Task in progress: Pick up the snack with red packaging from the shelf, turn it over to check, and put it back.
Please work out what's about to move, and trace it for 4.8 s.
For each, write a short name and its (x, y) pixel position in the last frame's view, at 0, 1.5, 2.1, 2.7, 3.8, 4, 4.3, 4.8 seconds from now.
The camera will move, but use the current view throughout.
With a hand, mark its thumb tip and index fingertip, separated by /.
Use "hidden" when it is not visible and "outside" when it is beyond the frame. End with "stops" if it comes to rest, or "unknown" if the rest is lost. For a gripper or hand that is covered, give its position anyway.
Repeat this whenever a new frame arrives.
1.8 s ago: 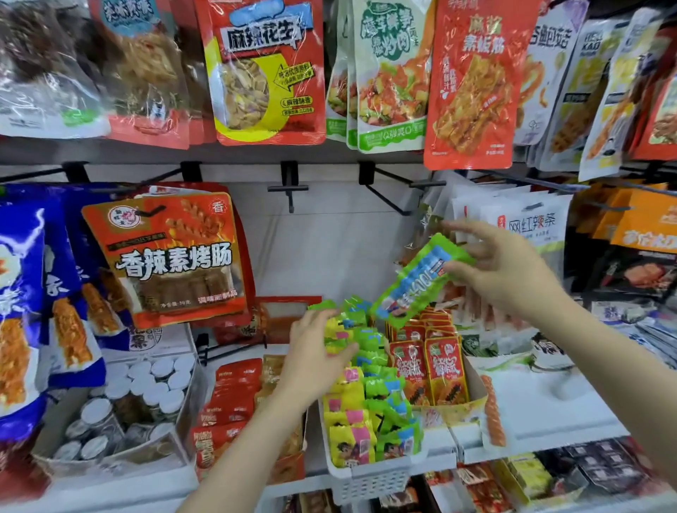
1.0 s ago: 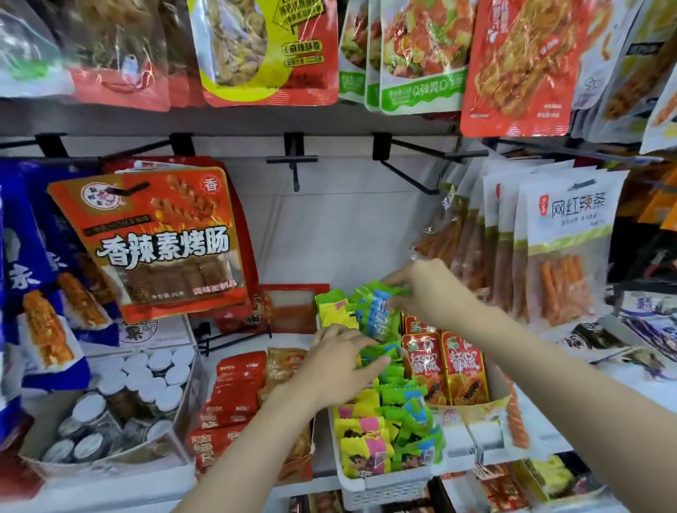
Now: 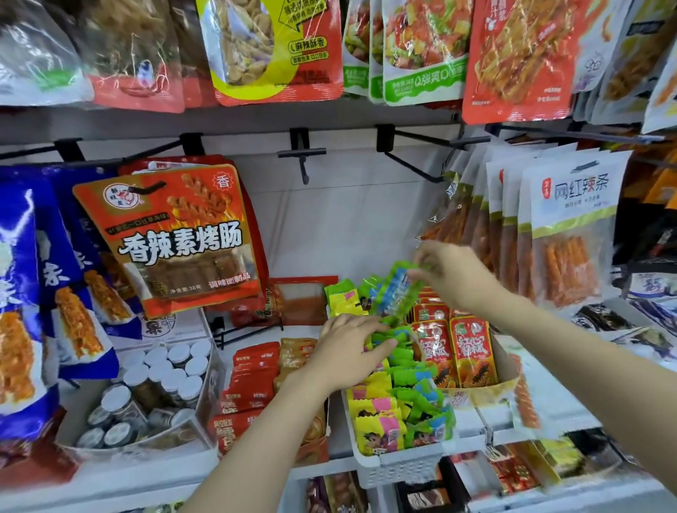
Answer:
green sausage snack packet: (396, 293) (439, 327) (425, 311) (464, 258) (368, 293) hidden hidden hidden
left hand: (393, 338)/(388, 324) (443, 406)/(412, 350) (392, 341)/(423, 343) (368, 313)/(356, 292) (392, 333)/(388, 315) (393, 331)/(391, 313) (391, 331)/(380, 301) (392, 336)/(383, 315)
right hand: (405, 272)/(415, 268) (492, 226)/(454, 243) (466, 247)/(462, 235) (481, 241)/(487, 221) (373, 308)/(372, 300) (383, 288)/(379, 291) (373, 294)/(380, 286) (384, 289)/(395, 285)

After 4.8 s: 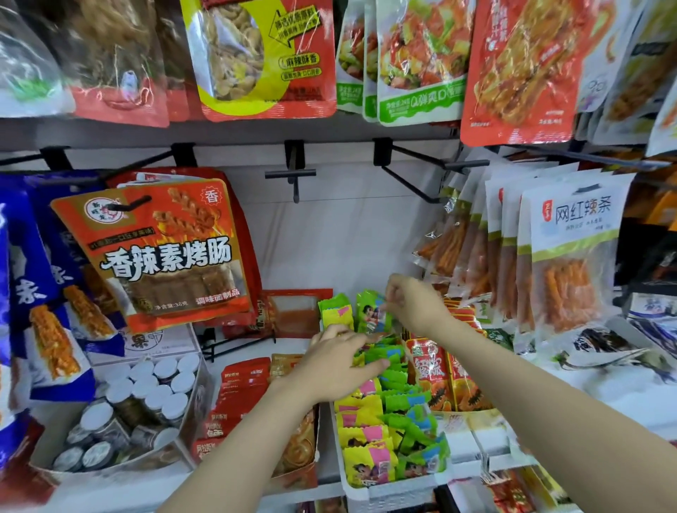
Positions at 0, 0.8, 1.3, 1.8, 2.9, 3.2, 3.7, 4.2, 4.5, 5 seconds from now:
green sausage snack packet: (371, 315) (451, 344) (430, 341) (450, 356) (408, 347) (445, 287) (397, 269) (370, 309) hidden hidden
left hand: (386, 357)/(377, 332) (427, 403)/(423, 382) (363, 383)/(404, 380) (451, 459)/(445, 401) (384, 395)/(385, 359) (356, 345)/(350, 310) (388, 325)/(375, 317) (383, 347)/(374, 332) (383, 341)/(373, 332) (381, 349)/(374, 336)
right hand: (379, 306)/(390, 302) (483, 267)/(490, 262) (479, 275)/(481, 268) (504, 261)/(461, 264) (463, 280)/(446, 279) (475, 273)/(473, 252) (419, 260)/(417, 244) (378, 314)/(375, 295) (378, 303)/(374, 308) (367, 304)/(374, 287)

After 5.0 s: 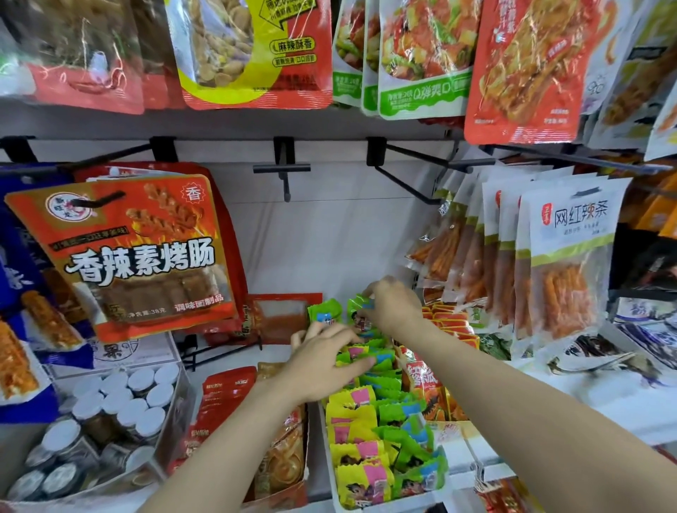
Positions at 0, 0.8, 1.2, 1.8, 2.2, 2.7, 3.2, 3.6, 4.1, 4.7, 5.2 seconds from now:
green sausage snack packet: (362, 312) (370, 301) (441, 288) (442, 378) (437, 373) (429, 379) (409, 365) (409, 352) (435, 272) (384, 279) (398, 267)
left hand: (375, 358)/(366, 342) (372, 355)/(366, 337) (407, 364)/(369, 303) (358, 450)/(375, 431) (359, 438)/(387, 409) (397, 462)/(370, 396) (393, 496)/(347, 389) (386, 420)/(378, 370) (349, 322)/(338, 297) (370, 349)/(360, 328) (378, 326)/(362, 311)
right hand: (358, 309)/(365, 292) (380, 277)/(393, 277) (464, 250)/(484, 256) (490, 306)/(505, 320) (500, 299)/(506, 305) (490, 284)/(454, 255) (434, 310)/(429, 290) (453, 304)/(422, 281) (455, 266)/(452, 263) (401, 262)/(397, 254) (416, 258)/(413, 248)

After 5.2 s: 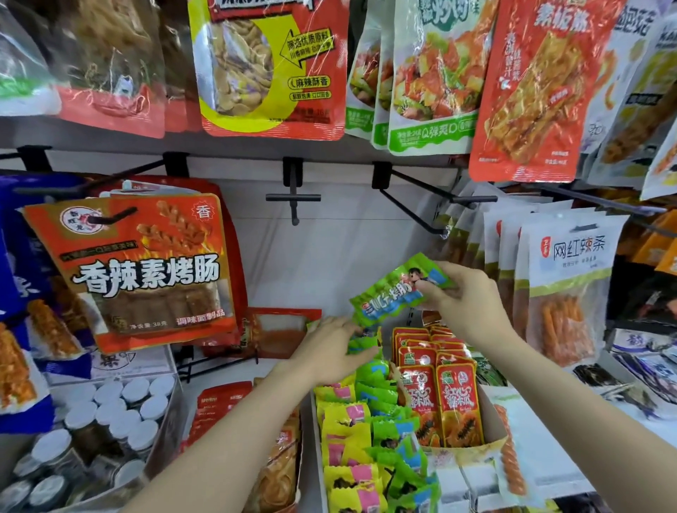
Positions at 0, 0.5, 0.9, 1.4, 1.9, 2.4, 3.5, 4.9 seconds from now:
green sausage snack packet: (399, 290) (355, 330) hidden hidden hidden hidden hidden hidden
green sausage snack packet: hidden hidden (362, 332) (405, 304) (430, 374) (402, 416) (397, 439) (398, 288)
left hand: (376, 346)/(361, 330) (368, 370)/(363, 353) (367, 370)/(362, 355) (368, 367)/(360, 341) (397, 455)/(386, 399) (301, 469)/(360, 446) (301, 473)/(382, 460) (379, 347)/(361, 350)
right hand: (417, 282)/(414, 272) (355, 341)/(367, 348) (356, 328)/(369, 314) (420, 294)/(437, 296) (486, 312)/(498, 312) (459, 362)/(472, 343) (442, 381)/(424, 332) (406, 279)/(411, 277)

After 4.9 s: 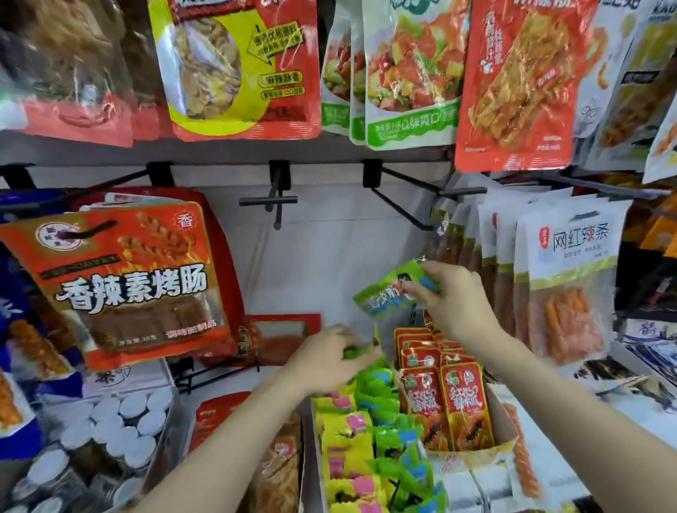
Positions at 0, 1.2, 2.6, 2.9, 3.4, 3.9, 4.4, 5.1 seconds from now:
green sausage snack packet: (395, 289) (370, 346) hidden hidden hidden hidden hidden hidden
yellow and pink sausage snack packet: hidden hidden (389, 453) (393, 488) (385, 465) (410, 429) (417, 350) (418, 318)
left hand: (378, 350)/(361, 354) (376, 368)/(361, 354) outside outside outside (354, 492)/(392, 471) (365, 377)/(376, 373) (396, 356)/(384, 327)
right hand: (402, 279)/(407, 276) (373, 332)/(390, 341) (446, 355)/(425, 374) (430, 357)/(401, 370) (466, 330)/(405, 344) (450, 351)/(432, 333) (509, 317)/(483, 323) (439, 308)/(427, 281)

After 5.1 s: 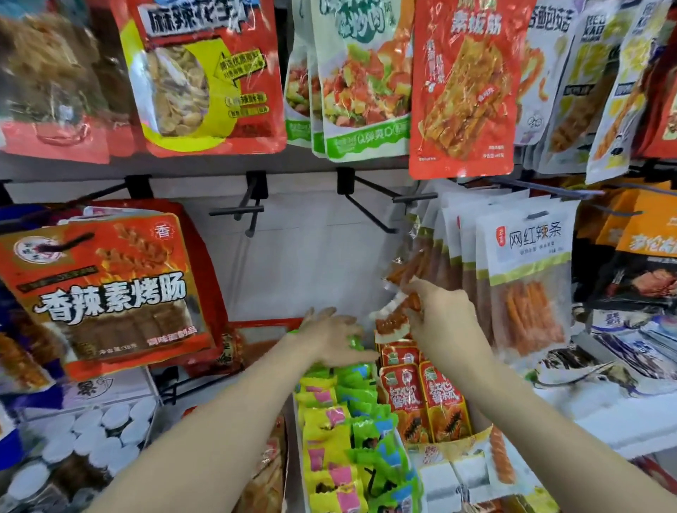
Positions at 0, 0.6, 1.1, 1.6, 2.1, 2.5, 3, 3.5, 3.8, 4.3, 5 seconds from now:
yellow and pink sausage snack packet: (392, 316) (366, 326) (359, 338) hidden hidden hidden hidden hidden hidden hidden hidden
yellow and pink sausage snack packet: hidden hidden hidden hidden (375, 360) (419, 335) (388, 404) (377, 410) (379, 420) (377, 405) (418, 363)
left hand: (375, 354)/(365, 328) (355, 365)/(353, 345) (356, 369)/(356, 347) (354, 375)/(356, 350) (349, 379)/(357, 353) (361, 368)/(361, 349) (337, 501)/(349, 466) (348, 504)/(365, 452) (354, 507)/(334, 447) (289, 467)/(321, 444) (357, 400)/(348, 368)
right hand: (411, 306)/(400, 281) (371, 309)/(376, 281) (374, 334)/(373, 349) (359, 333)/(367, 353) (384, 348)/(395, 370) (465, 271)/(465, 288) (434, 316)/(423, 334) (428, 306)/(398, 309) (403, 349)/(388, 350) (413, 338)/(393, 321) (449, 330)/(437, 302)

